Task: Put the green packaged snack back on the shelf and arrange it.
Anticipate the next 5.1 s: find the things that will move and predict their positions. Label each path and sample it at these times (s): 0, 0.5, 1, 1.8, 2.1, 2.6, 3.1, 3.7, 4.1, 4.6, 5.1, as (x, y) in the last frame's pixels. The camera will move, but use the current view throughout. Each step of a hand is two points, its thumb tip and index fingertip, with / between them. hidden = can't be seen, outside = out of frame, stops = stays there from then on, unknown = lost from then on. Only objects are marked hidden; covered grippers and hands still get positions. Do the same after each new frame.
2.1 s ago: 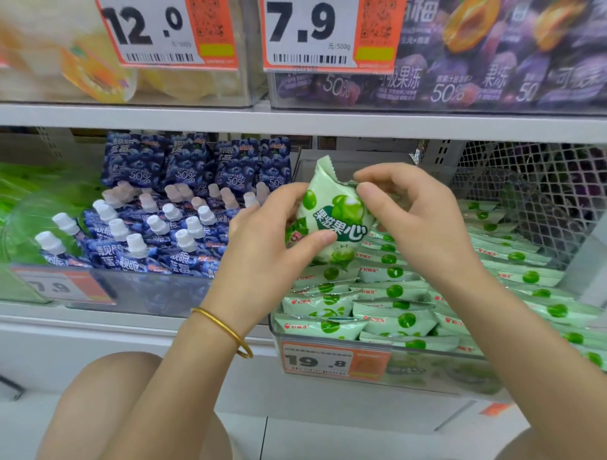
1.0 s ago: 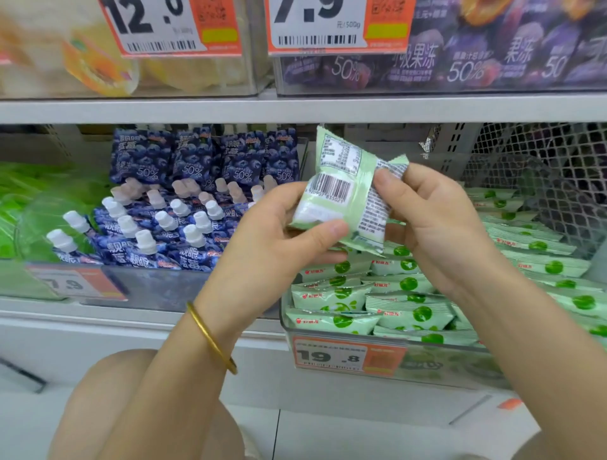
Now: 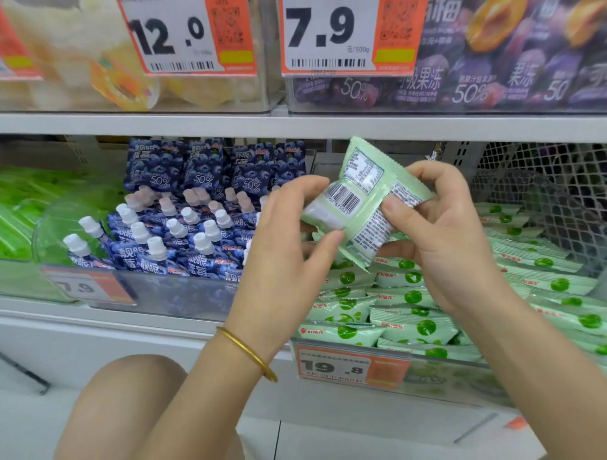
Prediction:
light green candy packet: (365, 200) (350, 205) (356, 212) (327, 256) (337, 258) (337, 258) hidden hidden hidden hidden hidden
light green candy packet: hidden hidden hidden hidden (333, 233) (335, 243) (349, 217) (357, 217) (352, 223) (361, 205) (341, 198)
left hand: (341, 230)/(340, 181) (355, 241)/(329, 181) (330, 229)/(330, 181) (303, 229)/(327, 216) (302, 230)/(324, 214) (302, 232)/(324, 214) (341, 226)/(338, 185) (337, 213)/(343, 197) (327, 216)/(343, 205) (356, 227)/(345, 184) (328, 213)/(313, 165)
right hand: (381, 199)/(402, 176) (385, 179)/(378, 185) (366, 216)/(380, 196) (327, 258)/(323, 255) (350, 224)/(342, 225) (337, 229)/(344, 228) (368, 193)/(371, 191) (367, 204)/(362, 206) (355, 195)/(369, 215) (363, 195)/(369, 185) (364, 196)/(370, 180)

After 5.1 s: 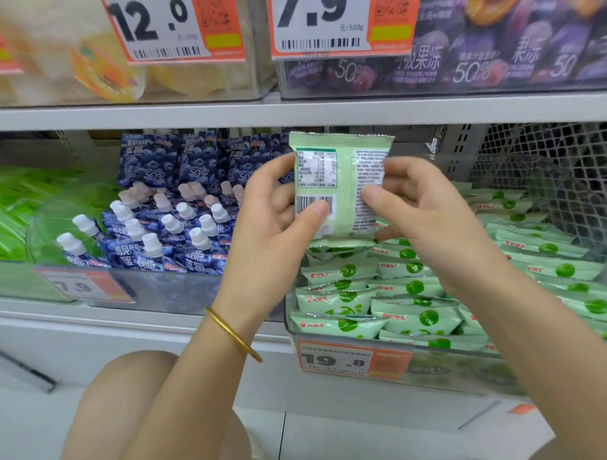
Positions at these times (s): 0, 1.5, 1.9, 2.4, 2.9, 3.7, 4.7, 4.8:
light green candy packet: (339, 188) (327, 197) (345, 192) (343, 218) (325, 237) (342, 244) hidden hidden
light green candy packet: hidden hidden hidden hidden hidden (335, 221) (376, 236) (375, 234)
left hand: (325, 204)/(308, 154) (373, 228)/(350, 167) (332, 210)/(343, 167) (299, 229)/(317, 186) (304, 228)/(322, 191) (306, 226)/(323, 189) (362, 224)/(359, 182) (372, 227)/(355, 172)
right hand: (362, 185)/(368, 168) (367, 188)/(343, 186) (357, 205)/(364, 155) (354, 217)/(356, 200) (327, 240)/(327, 230) (343, 208)/(347, 210) (362, 205)/(374, 186) (367, 206)/(371, 185)

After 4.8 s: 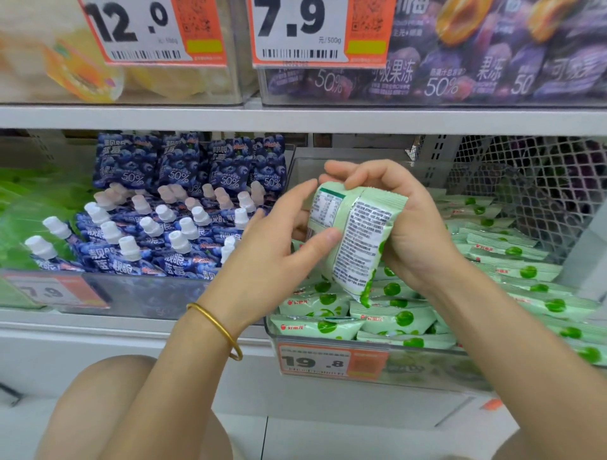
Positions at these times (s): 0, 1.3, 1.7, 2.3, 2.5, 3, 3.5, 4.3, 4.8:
light green candy packet: (353, 238) (340, 201) (352, 198) (330, 204) (334, 206) (330, 198) (315, 227) (323, 232) (323, 232)
left hand: (349, 231)/(334, 178) (331, 247)/(329, 169) (325, 237)/(328, 179) (355, 240)/(353, 198) (328, 220)/(341, 186) (284, 219)/(298, 175) (286, 219)/(301, 176) (289, 222)/(302, 184) (292, 223)/(306, 185)
right hand: (344, 211)/(349, 191) (357, 188)/(335, 187) (365, 186)/(354, 180) (340, 206)/(360, 172) (334, 219)/(343, 153) (342, 192)/(343, 176) (314, 220)/(316, 211) (324, 218)/(323, 212) (326, 203)/(332, 200)

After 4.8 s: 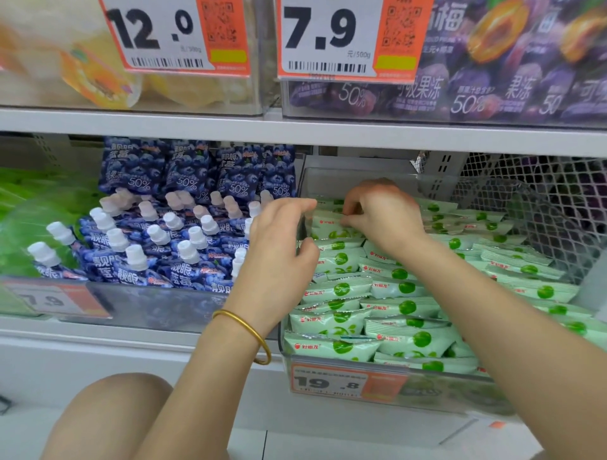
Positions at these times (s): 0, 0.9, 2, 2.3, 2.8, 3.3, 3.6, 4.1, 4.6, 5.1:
light green candy packet: (331, 229) (362, 228) (366, 214) (365, 216) (382, 214) (366, 207) (359, 192) (346, 215) (327, 226) (326, 232)
left hand: (306, 236)/(322, 197) (345, 239)/(346, 190) (346, 259)/(354, 196) (350, 267)/(354, 197) (396, 266)/(362, 201) (324, 219)/(361, 192) (300, 214)/(314, 172) (302, 215)/(315, 173) (304, 219)/(315, 176) (300, 218)/(310, 177)
right hand: (337, 215)/(344, 212) (380, 210)/(379, 206) (383, 203)/(368, 211) (382, 203)/(365, 213) (387, 201)/(378, 196) (372, 217)/(370, 196) (373, 192)/(378, 196) (354, 210)/(361, 211) (325, 232)/(329, 212) (325, 236)/(324, 216)

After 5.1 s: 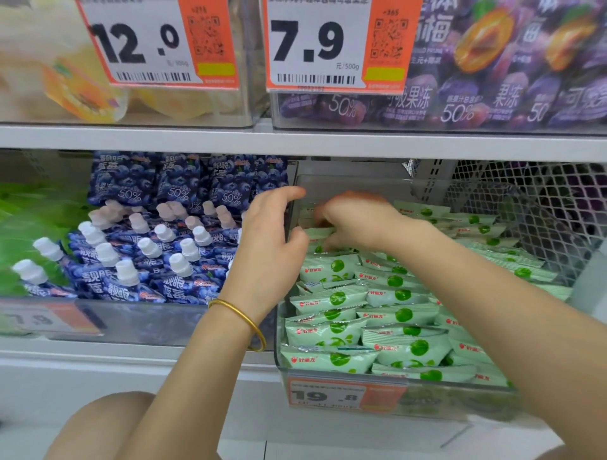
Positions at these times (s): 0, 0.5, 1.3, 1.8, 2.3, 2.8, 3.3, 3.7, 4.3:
light green candy packet: hidden hidden hidden (321, 226) (325, 222) (330, 219) (354, 221) (390, 252) (369, 234)
left hand: (294, 228)/(302, 186) (292, 229)/(301, 187) (292, 230)/(303, 190) (296, 228)/(304, 188) (309, 238)/(319, 242) (305, 247)/(313, 252) (278, 198)/(308, 192) (368, 234)/(363, 211) (361, 233)/(352, 185)
right hand: (320, 244)/(318, 224) (321, 251)/(317, 245) (323, 253)/(322, 247) (338, 211)/(329, 210) (329, 226)/(329, 233) (335, 194)/(334, 198) (388, 195)/(380, 194) (392, 216)/(394, 207) (382, 220)/(372, 204)

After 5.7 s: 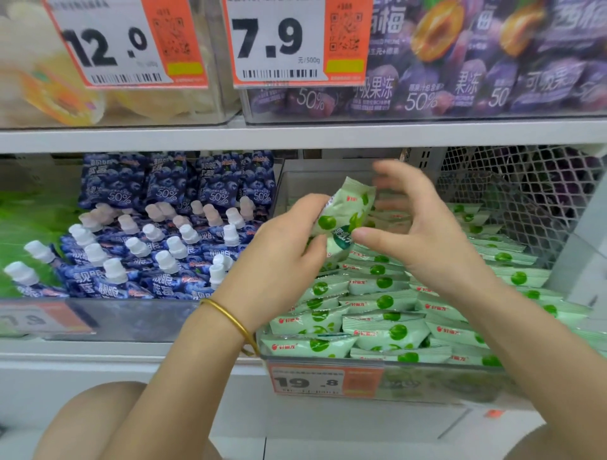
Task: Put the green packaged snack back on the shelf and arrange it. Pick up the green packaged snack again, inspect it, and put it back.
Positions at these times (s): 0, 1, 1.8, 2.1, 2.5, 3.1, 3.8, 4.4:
light green candy packet: (343, 216) (319, 206) (303, 220) (298, 224) (310, 236) hidden hidden hidden
light green candy packet: hidden hidden hidden hidden hidden hidden (304, 211) (325, 214)
left hand: (323, 233)/(344, 207) (275, 211)/(289, 174) (275, 211)/(287, 177) (277, 212)/(287, 176) (279, 210)/(289, 177) (280, 211)/(289, 178) (280, 211)/(294, 186) (274, 196)/(290, 172)
right hand: (349, 232)/(364, 176) (324, 198)/(324, 189) (307, 224)/(308, 202) (309, 237)/(305, 227) (305, 221)/(302, 215) (309, 237)/(308, 224) (315, 206)/(313, 205) (362, 196)/(358, 195)

